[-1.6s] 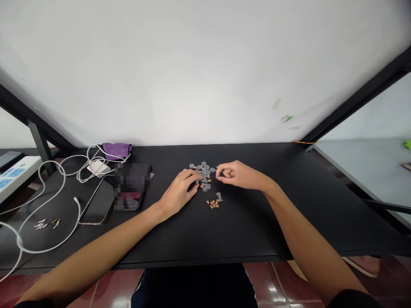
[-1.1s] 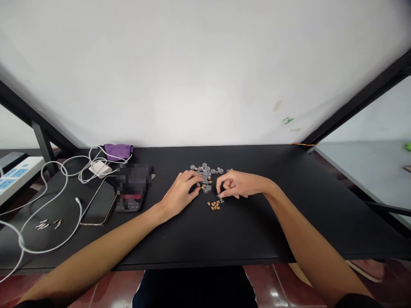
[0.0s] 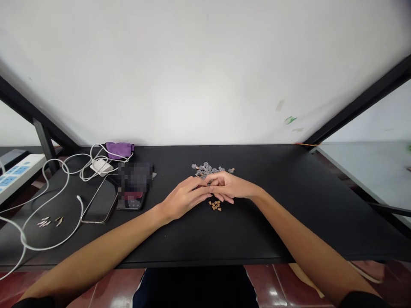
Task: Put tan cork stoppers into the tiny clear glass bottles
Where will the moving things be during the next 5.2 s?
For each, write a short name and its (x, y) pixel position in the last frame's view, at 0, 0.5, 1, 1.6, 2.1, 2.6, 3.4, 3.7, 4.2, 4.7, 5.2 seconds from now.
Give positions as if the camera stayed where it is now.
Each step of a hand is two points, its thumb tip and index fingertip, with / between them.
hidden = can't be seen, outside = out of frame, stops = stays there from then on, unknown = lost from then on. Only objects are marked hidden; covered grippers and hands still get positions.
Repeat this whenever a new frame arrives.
tiny clear glass bottle: (211, 186) (205, 181) (206, 179) (202, 183) (202, 183) (203, 184) stops
left hand: (207, 195)/(215, 190) (201, 183)/(208, 180) (200, 183)/(209, 179) (202, 183)/(206, 180) (202, 184)/(207, 181) (201, 184)/(206, 182) (203, 187)/(206, 186) (203, 187)/(206, 186) (202, 187)/(206, 187) (203, 188)/(203, 192) (203, 187)/(203, 192)
right hand: (206, 188)/(203, 191) (208, 205)/(213, 200) (208, 204)/(213, 205) (204, 185)/(207, 183) (207, 185)/(206, 184) (206, 184)/(207, 184) (206, 187)/(206, 187) (206, 187)/(207, 186) (207, 190)/(207, 189) stops

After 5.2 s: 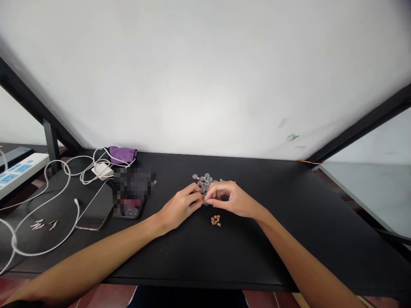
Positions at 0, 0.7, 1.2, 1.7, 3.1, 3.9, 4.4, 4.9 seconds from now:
tan cork stopper: hidden hidden hidden hidden (218, 217) (217, 213) (215, 203) (211, 198)
left hand: (204, 200)/(203, 205) (206, 203)/(207, 201) stops
right hand: (208, 202)/(206, 203) (210, 200)/(208, 199) (208, 205)/(207, 200) (205, 205)/(208, 198) (223, 211)/(225, 207) (219, 215)/(221, 213) (215, 206)/(218, 204) (214, 202)/(216, 195)

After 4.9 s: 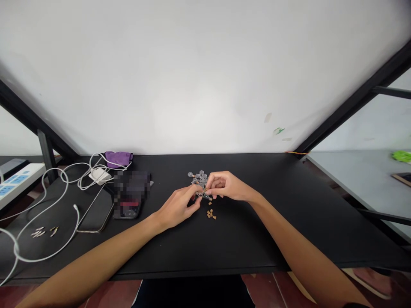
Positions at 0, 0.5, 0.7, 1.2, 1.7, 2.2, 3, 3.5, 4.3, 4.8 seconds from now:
left hand: (200, 198)/(203, 195) (200, 197)/(205, 197) (200, 197)/(206, 197) (201, 198)/(205, 196) (202, 198)/(205, 196) (202, 198)/(206, 196) (203, 203)/(205, 202) stops

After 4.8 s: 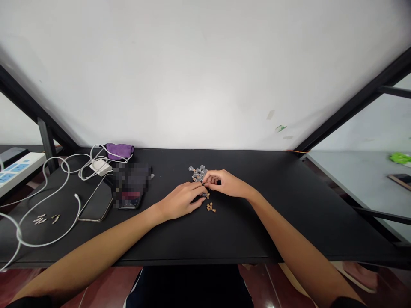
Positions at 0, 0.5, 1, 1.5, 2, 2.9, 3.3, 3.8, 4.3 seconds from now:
tiny clear glass bottle: (204, 191) (203, 190) (200, 186) stops
left hand: (204, 198)/(208, 197) (202, 195)/(204, 194) (200, 188)/(203, 187) (199, 187)/(203, 185) (199, 187)/(204, 185) (199, 188)/(203, 187) (199, 188)/(204, 186) (200, 189)/(204, 188) (201, 192)/(203, 191)

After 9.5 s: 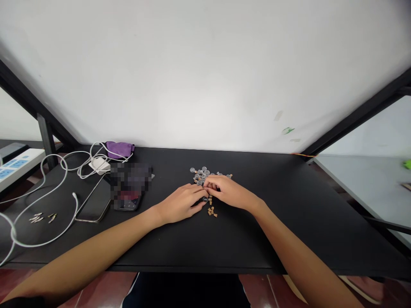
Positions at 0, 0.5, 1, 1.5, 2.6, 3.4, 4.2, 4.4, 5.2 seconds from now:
right hand: (206, 188)/(209, 194) (206, 188)/(210, 194) (206, 188)/(210, 193) (208, 188)/(211, 194) (208, 188)/(211, 194) (208, 188)/(211, 194) (208, 187)/(212, 194) (208, 181)/(211, 188) (214, 173)/(213, 174)

